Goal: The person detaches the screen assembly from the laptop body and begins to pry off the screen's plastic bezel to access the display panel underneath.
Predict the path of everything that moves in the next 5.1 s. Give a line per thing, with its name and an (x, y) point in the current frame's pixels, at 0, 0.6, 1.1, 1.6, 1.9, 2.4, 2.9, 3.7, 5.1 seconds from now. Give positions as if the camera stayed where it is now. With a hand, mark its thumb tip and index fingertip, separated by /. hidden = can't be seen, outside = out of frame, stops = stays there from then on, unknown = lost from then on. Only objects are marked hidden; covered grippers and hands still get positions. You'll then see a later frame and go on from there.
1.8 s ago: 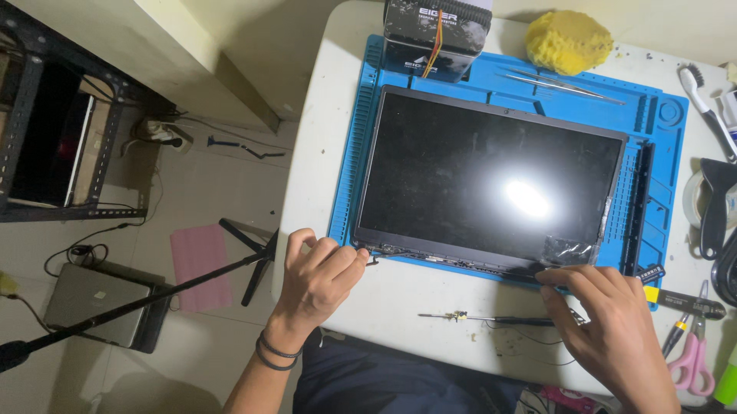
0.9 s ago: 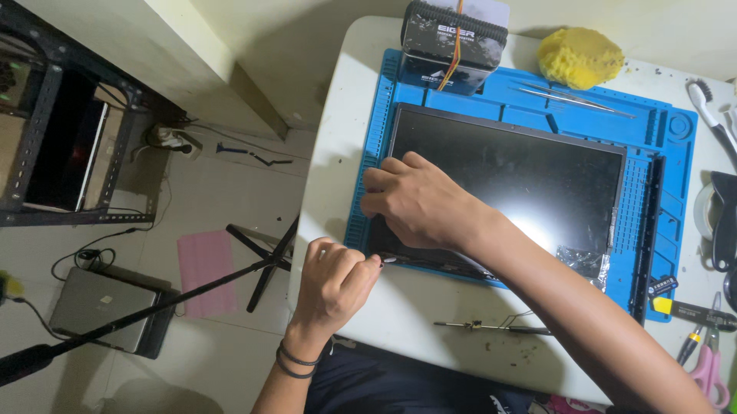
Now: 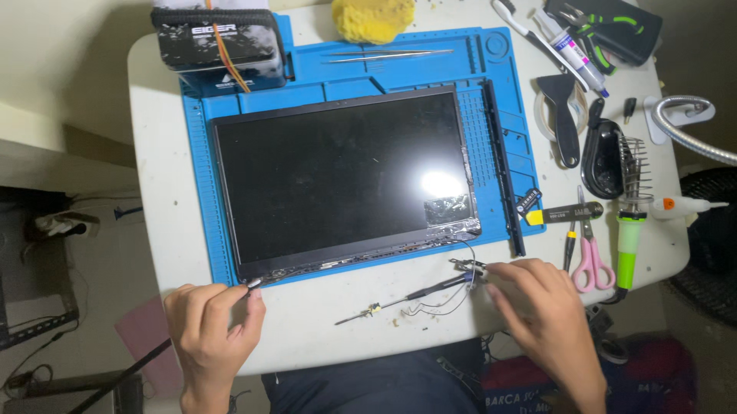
small black pry tool with metal blade: (529, 201) (529, 201) (529, 201) (521, 200) (520, 200) (513, 209) (496, 228) (469, 233) (496, 245)
left hand: (251, 288)/(243, 293) (236, 312)/(228, 297) (247, 301)/(240, 296) (231, 307)/(225, 301) (234, 300)/(227, 290) (276, 298)/(264, 285) (399, 235)/(416, 249) (427, 245)/(428, 245) (443, 248)/(447, 260)
right hand: (492, 292)/(491, 272) (474, 302)/(454, 284) (574, 263)/(565, 248) (530, 213)/(523, 192) (533, 203)/(539, 201) (527, 226)/(517, 194) (503, 248)/(495, 217) (487, 228)/(489, 236) (481, 257)/(484, 239)

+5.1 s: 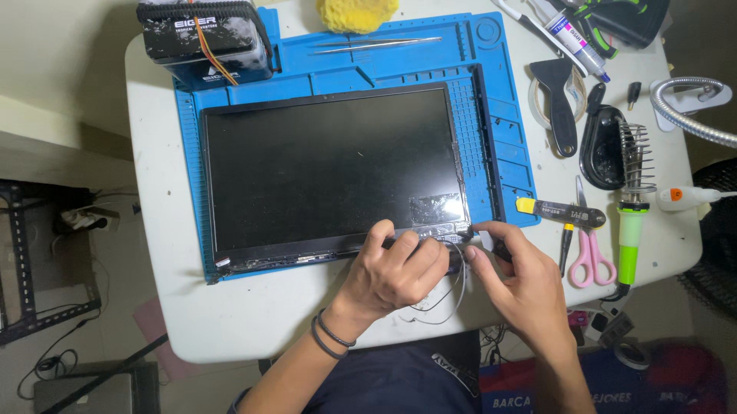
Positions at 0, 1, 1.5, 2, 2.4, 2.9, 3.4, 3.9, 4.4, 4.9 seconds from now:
small black pry tool with metal blade: (488, 241) hidden hidden hidden hidden hidden (470, 203) stops
left hand: (428, 241)/(433, 254) (434, 243)/(428, 247) (425, 240)/(420, 253) (421, 237)/(416, 257) (420, 238)/(418, 255) (419, 237)/(418, 252) (416, 233)/(417, 253) (406, 233)/(415, 253) (406, 232)/(414, 254) (424, 241)/(426, 245)
right hand: (472, 253)/(478, 235) (493, 188)/(494, 176) (460, 182)/(468, 177) (472, 171)/(475, 176) (469, 170)/(474, 173) (469, 158)/(472, 159) (457, 144)/(457, 135) (464, 139)/(463, 137) (460, 138)/(457, 135) (463, 133)/(463, 137)

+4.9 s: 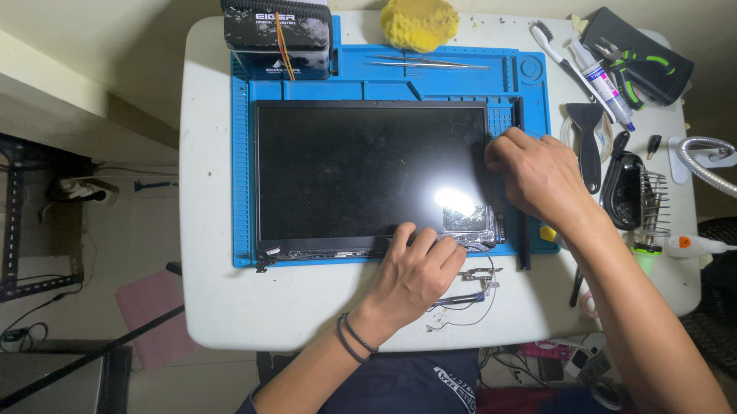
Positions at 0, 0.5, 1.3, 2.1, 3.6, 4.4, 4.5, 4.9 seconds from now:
left hand: (451, 254)/(451, 258) (453, 256)/(451, 259) (436, 244)/(443, 266) (431, 247)/(443, 267) (439, 257)/(448, 256) (449, 265)/(467, 257) (449, 263)/(461, 259) (439, 258)/(460, 258)
right hand: (496, 158)/(495, 161) (490, 160)/(497, 158) (505, 165)/(493, 160) (523, 161)/(501, 166) (498, 198)/(493, 185) (496, 242)/(493, 207) (497, 232)/(494, 192) (488, 200)/(484, 167)

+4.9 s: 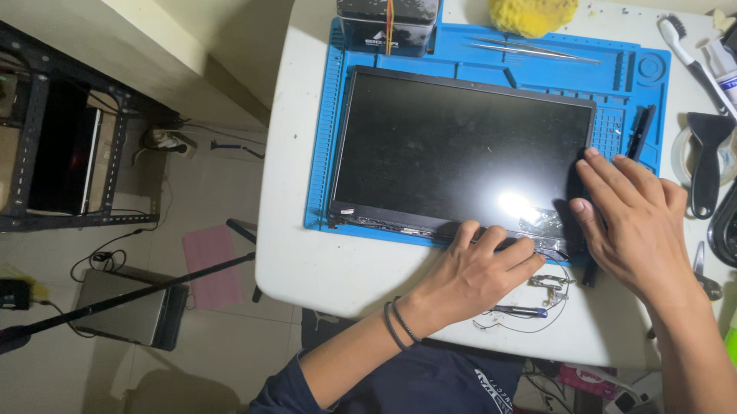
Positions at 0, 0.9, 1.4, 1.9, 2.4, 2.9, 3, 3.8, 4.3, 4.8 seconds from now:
thin black and white antenna wires: (549, 319) (549, 319) (549, 319) (549, 319) (549, 319) (549, 319) (549, 319) (532, 305) (516, 315) (499, 304)
left hand: (512, 254)/(535, 258) (513, 263)/(538, 257) (509, 267)/(542, 258) (514, 264)/(540, 259) (505, 273)/(538, 263) (503, 273)/(532, 264) (503, 273)/(530, 265) (488, 277)/(520, 267) (510, 285)/(541, 296) (502, 292)/(513, 294)
right hand: (577, 203)/(578, 167) (579, 192)/(582, 165) (579, 205)/(583, 169) (568, 252)/(569, 238) (572, 250)/(583, 240) (578, 247)/(574, 249) (578, 248)/(574, 247) (539, 272)/(537, 270) (532, 300)/(517, 275) (527, 279)/(531, 269)

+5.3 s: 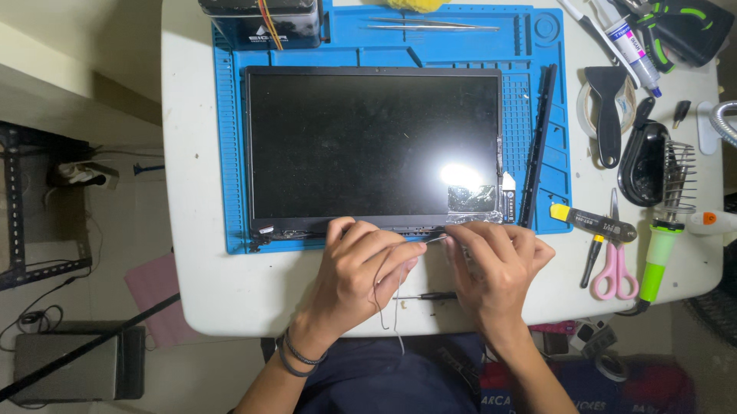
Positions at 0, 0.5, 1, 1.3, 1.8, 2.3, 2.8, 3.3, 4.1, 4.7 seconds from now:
thin black and white antenna wires: (391, 265) (356, 260) (348, 280) (348, 280) (348, 280) (416, 274) (426, 290) (349, 302) stops
left hand: (414, 259)/(424, 250) (316, 270)/(354, 228) (444, 253)/(455, 220) (439, 249)/(456, 217) (434, 248)/(447, 221) (397, 299)/(386, 252) (263, 250)/(257, 233) (274, 251)/(285, 250) (301, 255)/(308, 231) (296, 260)/(299, 237)
right hand: (452, 236)/(448, 230) (441, 256)/(435, 235) (490, 253)/(477, 236) (494, 247)/(480, 229) (501, 241)/(487, 221) (455, 245)/(446, 234) (449, 234)/(447, 228) (422, 255)/(399, 232) (371, 256)/(341, 229) (380, 258)/(357, 230)

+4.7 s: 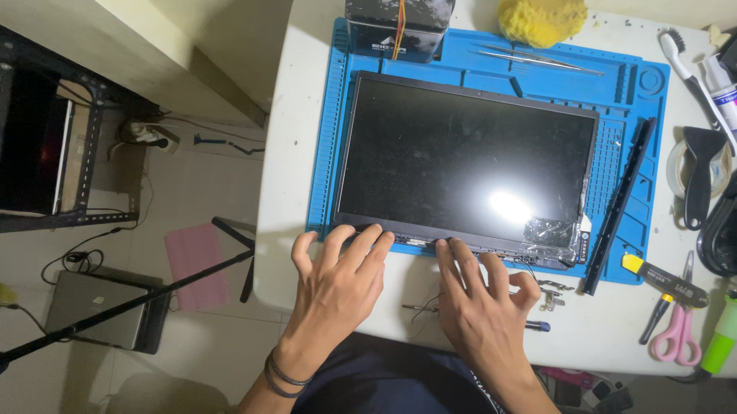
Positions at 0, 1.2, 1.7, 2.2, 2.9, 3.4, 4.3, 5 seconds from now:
thin black and white antenna wires: (424, 308) (424, 308) (424, 308) (424, 308) (424, 308) (424, 308) (489, 278) (489, 278)
metal laptop hinge: (552, 292) (552, 292) (552, 292) (552, 292) (552, 292) (564, 285) (570, 276) (563, 259)
left hand: (377, 258)/(388, 238) (356, 262)/(360, 261) (356, 263)/(361, 260) (359, 262)/(361, 261) (363, 277)/(357, 258) (495, 338)/(494, 309) (473, 282)/(484, 282) (465, 280)/(481, 281)
right hand: (458, 272)/(442, 241) (439, 278)/(410, 242) (432, 278)/(400, 246) (421, 299)/(392, 271) (558, 333)/(558, 332) (557, 308)/(570, 291) (566, 293)/(577, 281) (577, 273)/(568, 272)

